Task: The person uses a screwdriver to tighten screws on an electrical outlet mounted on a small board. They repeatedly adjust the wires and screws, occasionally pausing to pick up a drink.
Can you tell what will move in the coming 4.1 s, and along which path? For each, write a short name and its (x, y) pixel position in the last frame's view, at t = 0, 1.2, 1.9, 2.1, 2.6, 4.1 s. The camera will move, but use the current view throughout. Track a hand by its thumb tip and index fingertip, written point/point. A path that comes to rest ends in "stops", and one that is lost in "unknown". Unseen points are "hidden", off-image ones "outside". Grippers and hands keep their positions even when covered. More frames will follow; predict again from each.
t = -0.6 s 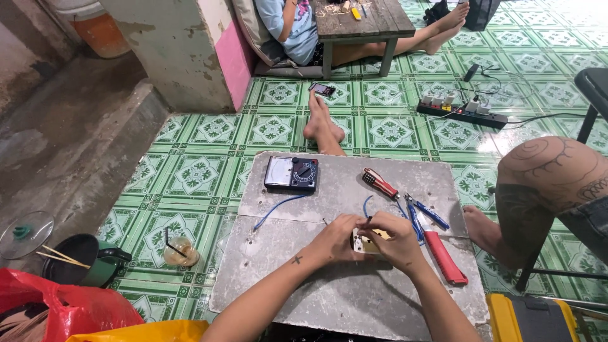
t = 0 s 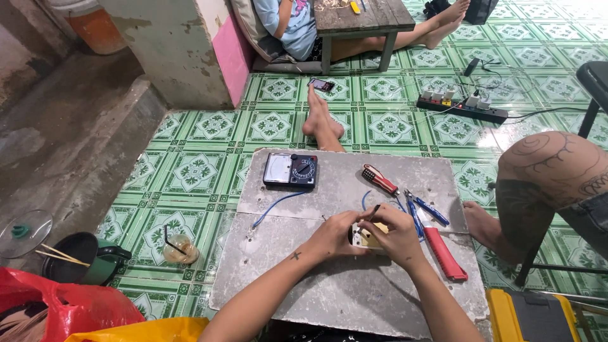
right hand: (362, 223)/(361, 215) (364, 221)/(359, 209) (363, 221)/(361, 212) (365, 219)/(358, 203) (366, 221)/(361, 208) (370, 215)/(365, 203)

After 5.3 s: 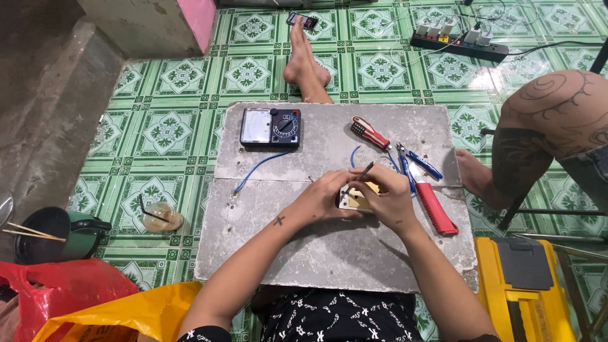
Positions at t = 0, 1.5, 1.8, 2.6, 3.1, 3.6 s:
thin black screwdriver: (359, 180) (365, 174) stops
left hand: (357, 217)/(358, 180) (351, 195)/(355, 183) (345, 198)/(350, 190) (345, 198)/(343, 190) stops
right hand: (353, 181)/(351, 176) (352, 183)/(353, 159) (366, 179)/(370, 144) (363, 180)/(364, 149) (362, 181)/(360, 152) (363, 183)/(358, 155)

